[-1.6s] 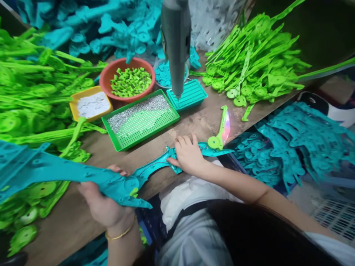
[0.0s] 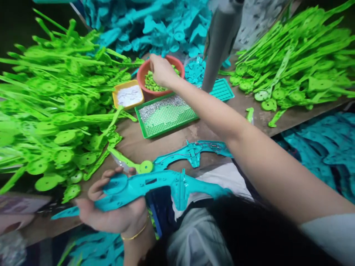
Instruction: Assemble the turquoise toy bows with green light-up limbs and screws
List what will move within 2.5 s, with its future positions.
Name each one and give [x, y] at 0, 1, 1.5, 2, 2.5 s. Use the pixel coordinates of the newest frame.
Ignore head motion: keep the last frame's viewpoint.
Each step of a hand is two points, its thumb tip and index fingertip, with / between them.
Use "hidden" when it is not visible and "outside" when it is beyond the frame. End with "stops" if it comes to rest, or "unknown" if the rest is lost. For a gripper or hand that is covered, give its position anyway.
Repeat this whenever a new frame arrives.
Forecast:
turquoise bow shell half: [175, 185] [184, 195] [217, 179] [225, 184] [224, 186]
small green peg: hidden hidden [200, 133] [190, 157] [185, 162]
left hand: [75, 204]/[109, 191] [101, 218]/[131, 197] [161, 154]/[180, 153] [168, 153]/[185, 152] [167, 155]/[184, 153]

